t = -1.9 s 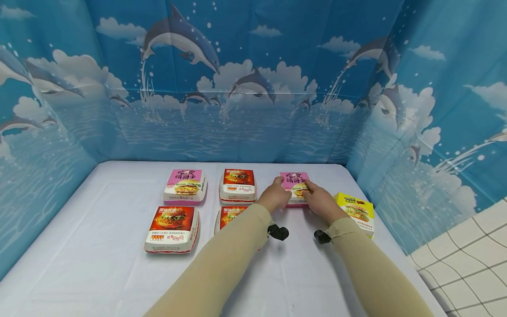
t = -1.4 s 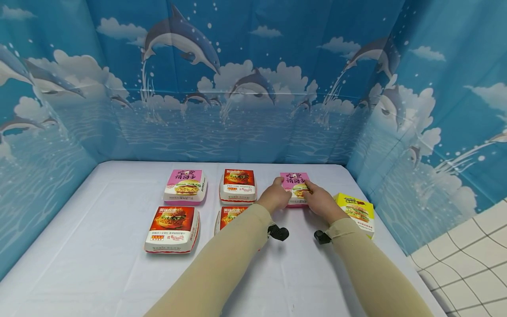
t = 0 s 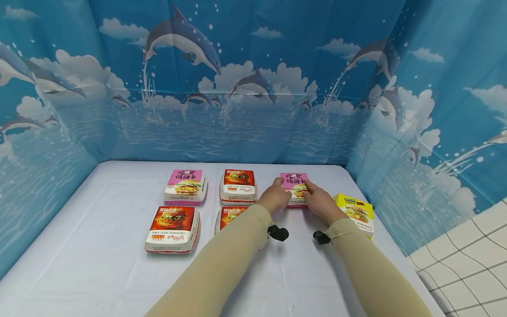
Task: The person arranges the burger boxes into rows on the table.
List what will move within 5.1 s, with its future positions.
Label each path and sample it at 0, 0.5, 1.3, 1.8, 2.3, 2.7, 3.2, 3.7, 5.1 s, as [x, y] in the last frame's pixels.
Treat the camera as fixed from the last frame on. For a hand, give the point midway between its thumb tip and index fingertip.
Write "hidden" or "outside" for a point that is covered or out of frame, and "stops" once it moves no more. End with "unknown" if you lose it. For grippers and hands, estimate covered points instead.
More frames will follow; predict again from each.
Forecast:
left hand: [294, 185] [294, 185] [294, 184] [292, 181] [293, 178] [313, 177] [341, 193] [351, 206] unknown

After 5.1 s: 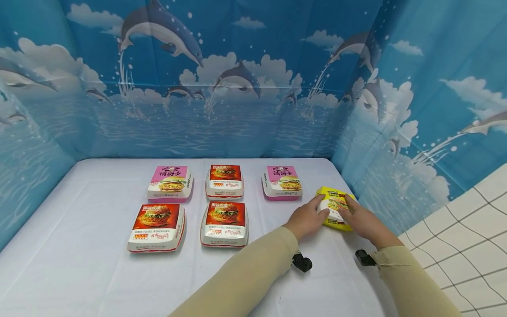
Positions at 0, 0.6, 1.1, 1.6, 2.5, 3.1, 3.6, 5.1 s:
yellow burger box: [335, 208] [335, 208] [335, 207] [332, 208] [323, 214] [317, 215] [308, 216] [292, 217]
right hand: [350, 201] [350, 201] [350, 200] [347, 201] [336, 206] [329, 207] [321, 208] [304, 209]

